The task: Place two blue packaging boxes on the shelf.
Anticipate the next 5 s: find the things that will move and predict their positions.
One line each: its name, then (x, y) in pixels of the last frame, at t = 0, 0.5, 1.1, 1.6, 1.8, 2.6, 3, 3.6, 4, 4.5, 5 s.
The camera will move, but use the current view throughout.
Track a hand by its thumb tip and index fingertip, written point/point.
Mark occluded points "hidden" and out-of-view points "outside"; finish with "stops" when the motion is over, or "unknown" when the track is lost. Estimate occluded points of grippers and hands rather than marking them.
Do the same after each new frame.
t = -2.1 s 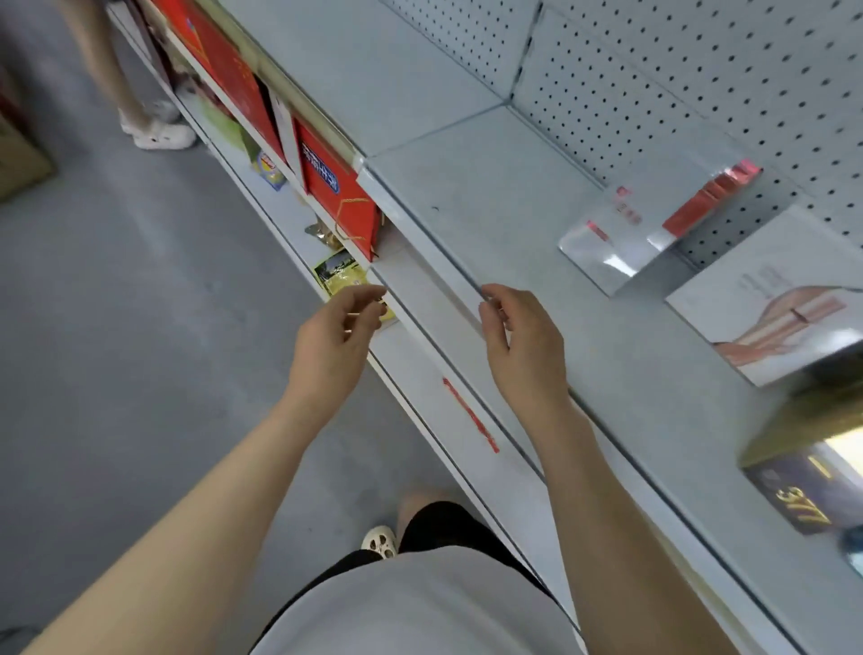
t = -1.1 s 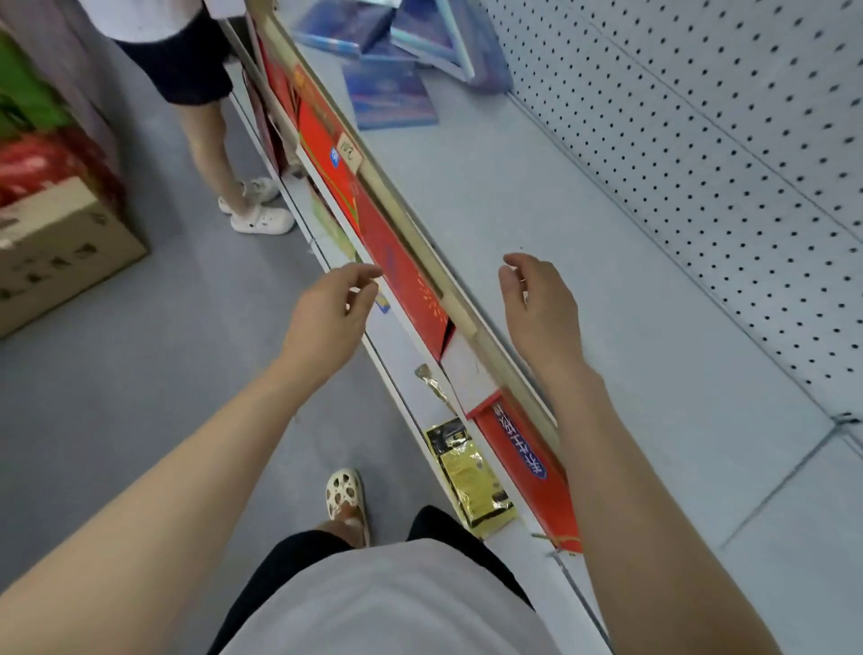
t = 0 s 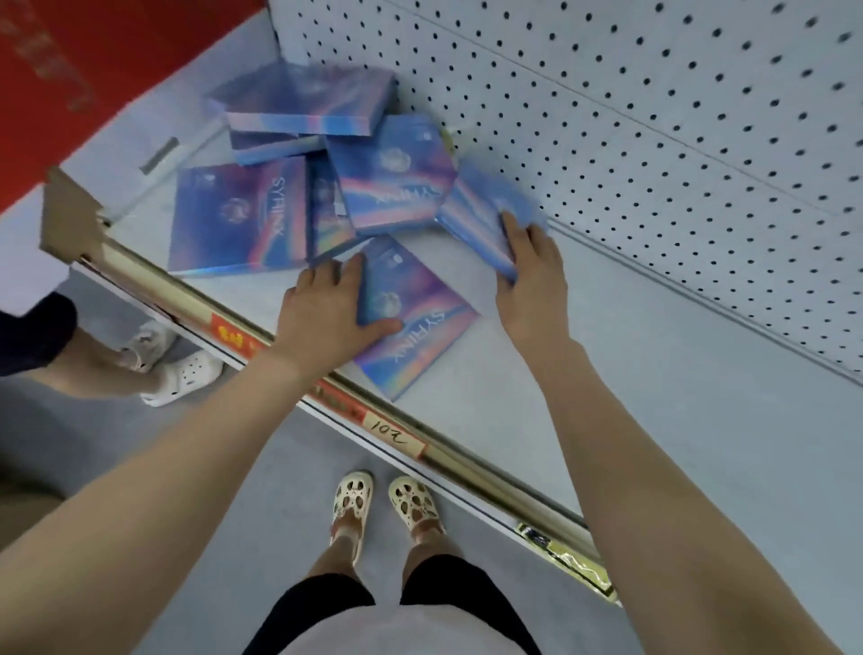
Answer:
blue holographic SYRINX box: (399, 317) (425, 332) (451, 274) (458, 286) (468, 301) outside outside outside outside outside outside
blue holographic SYRINX box: (488, 216) (515, 302) (606, 310) (612, 309) (635, 367) outside outside outside outside outside outside
left hand: (398, 325)/(352, 258) (406, 293)/(393, 263) (459, 245)/(470, 204) (438, 283)/(428, 257) (446, 256)/(445, 251) outside outside outside outside outside outside
right hand: (511, 275)/(513, 217) (527, 342)/(563, 324) (650, 263)/(669, 240) (615, 368)/(634, 383) (701, 365)/(701, 399) outside outside unknown

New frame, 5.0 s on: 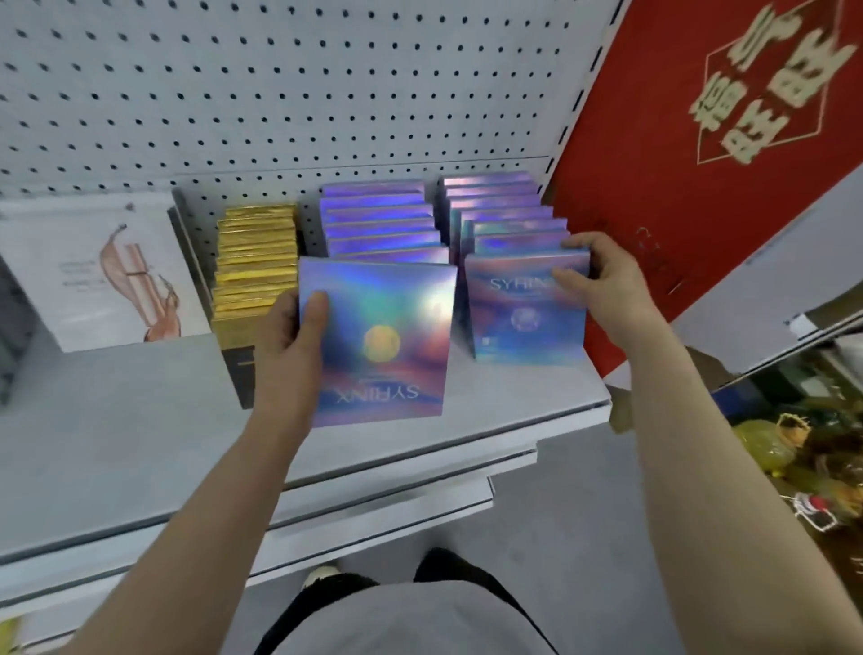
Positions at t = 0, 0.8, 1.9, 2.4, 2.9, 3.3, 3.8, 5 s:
blue holographic SYRINX box: (379, 342) (422, 356) (398, 331) (388, 348) stops
left hand: (322, 294)/(333, 307) (379, 328)/(371, 321) (378, 385)/(347, 350) (168, 540)/(170, 510) outside outside unknown
right hand: (557, 275)/(560, 250) (440, 302)/(430, 290) (424, 317)/(407, 265) (271, 423)/(259, 412) outside outside outside unknown

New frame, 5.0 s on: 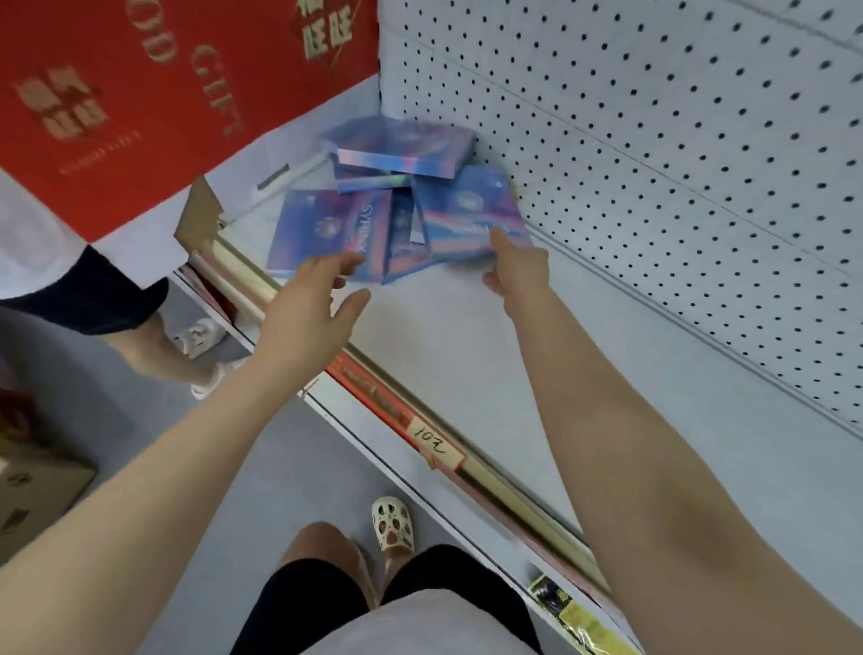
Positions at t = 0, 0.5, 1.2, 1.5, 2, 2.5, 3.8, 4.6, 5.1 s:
blue holographic SYRINX box: (468, 209) (504, 252) (554, 290) (573, 323) (690, 530) outside hidden hidden hidden
blue holographic SYRINX box: (402, 143) (399, 125) (454, 242) (447, 245) (530, 375) outside hidden hidden hidden
left hand: (363, 291)/(360, 256) (387, 182)/(412, 152) (447, 273)/(469, 197) (464, 218)/(460, 197) (528, 297)/(518, 324) outside unknown
right hand: (490, 228)/(508, 252) (546, 296)/(553, 296) (573, 322)/(631, 306) (610, 349)/(627, 345) (751, 582)/(770, 586) outside unknown

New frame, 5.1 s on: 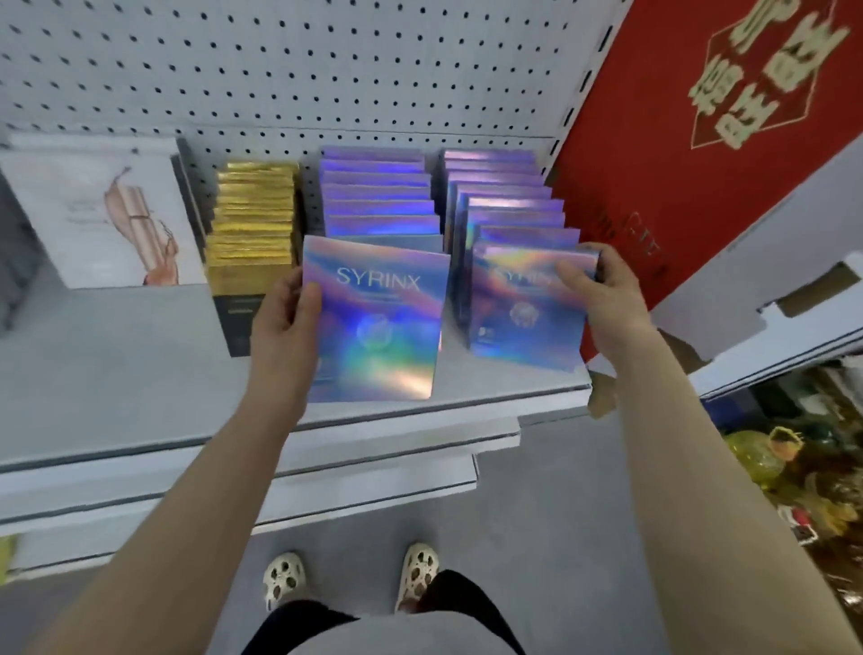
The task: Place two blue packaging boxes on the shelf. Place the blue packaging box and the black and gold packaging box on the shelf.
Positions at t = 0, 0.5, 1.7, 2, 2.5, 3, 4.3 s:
blue holographic SYRINX box: (375, 324) (401, 338) (392, 309) (384, 313) (305, 335) hidden hidden
left hand: (311, 287)/(323, 274) (328, 311)/(330, 298) (377, 360)/(331, 306) (332, 356)/(309, 323) outside outside unknown
right hand: (558, 267)/(569, 258) (539, 280)/(557, 244) (408, 299)/(398, 247) (394, 283)/(392, 241) (75, 404)/(74, 385) outside outside

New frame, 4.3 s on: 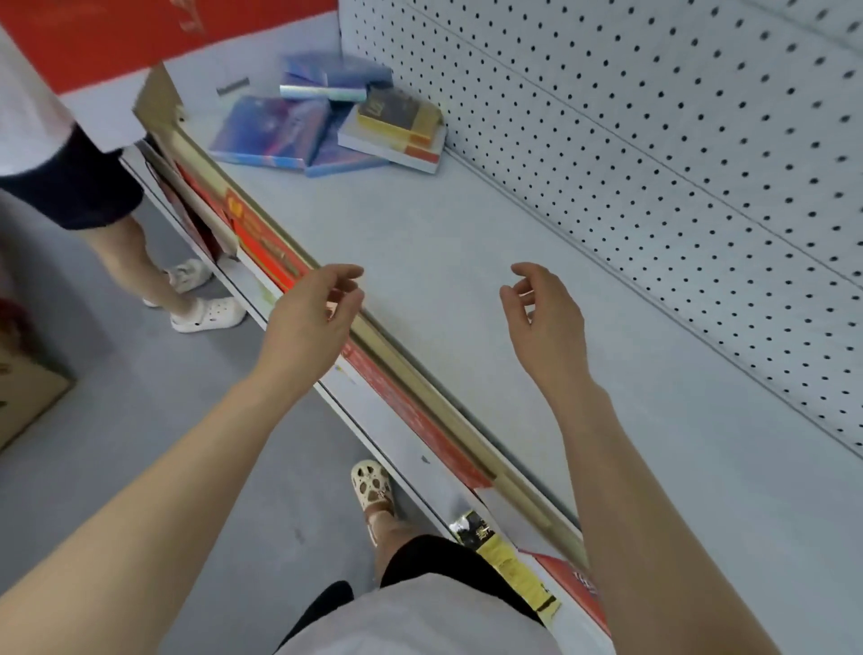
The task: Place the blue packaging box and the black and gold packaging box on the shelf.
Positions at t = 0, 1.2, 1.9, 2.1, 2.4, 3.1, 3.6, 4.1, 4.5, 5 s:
blue holographic SYRINX box: (334, 72) (294, 16) (311, 103) (317, 113) (312, 129) (325, 214) (454, 609) outside outside hidden
black and gold 377 box: (399, 115) (361, 72) (374, 118) (382, 131) (389, 152) (377, 342) outside outside hidden hidden
left hand: (354, 292)/(362, 271) (325, 115)/(329, 74) (340, 139)/(354, 81) (345, 141)/(352, 107) (351, 151)/(343, 121) (381, 208)/(372, 213) (518, 512)/(511, 508) outside outside unknown
right hand: (507, 291)/(512, 271) (385, 145)/(431, 130) (410, 160)/(432, 171) (419, 169)/(445, 179) (438, 187)/(458, 196) (413, 385)/(465, 424) outside outside outside unknown

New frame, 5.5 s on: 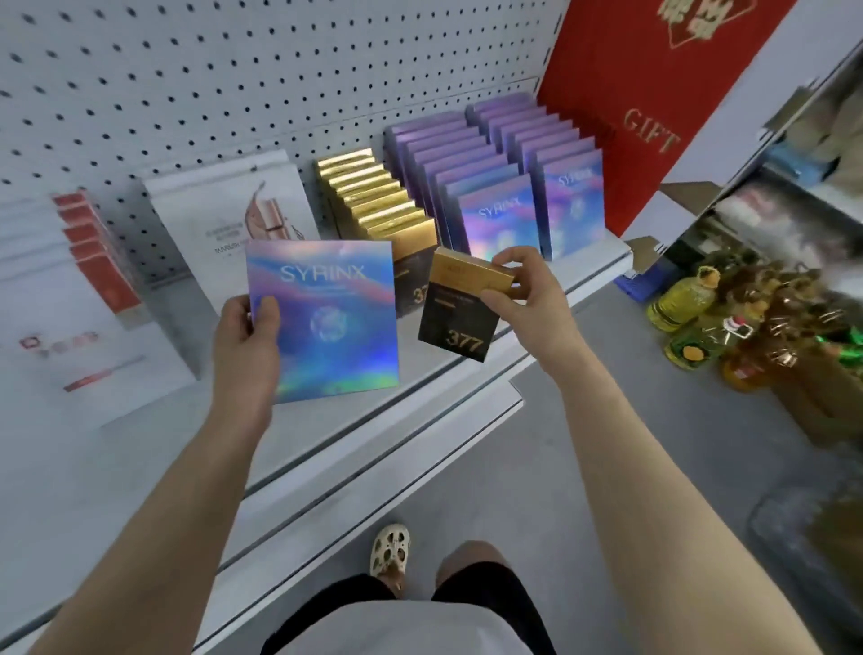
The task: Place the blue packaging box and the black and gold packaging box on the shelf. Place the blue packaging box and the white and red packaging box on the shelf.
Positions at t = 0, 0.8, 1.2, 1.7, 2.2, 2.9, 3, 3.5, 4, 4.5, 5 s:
blue holographic SYRINX box: (325, 320) (375, 320) (449, 287) (626, 216) (606, 201) (619, 189) (622, 188) (627, 198) hidden hidden hidden
black and gold 377 box: (462, 304) (417, 279) (418, 280) (418, 280) (418, 280) (418, 280) (418, 280) (418, 280) (418, 280) hidden hidden
left hand: (267, 297)/(275, 308) (306, 333)/(315, 345) (381, 288)/(382, 294) (574, 223)/(560, 201) (577, 248)/(545, 214) (576, 234)/(556, 207) (570, 228)/(551, 207) (478, 354)/(455, 343) outside outside unknown
right hand: (480, 288)/(495, 262) (424, 266)/(415, 232) (438, 217)/(424, 204) (595, 200)/(584, 186) (588, 221)/(570, 170) (584, 197)/(575, 157) (585, 187)/(576, 156) (503, 276)/(486, 274) (214, 557)/(192, 557) outside unknown

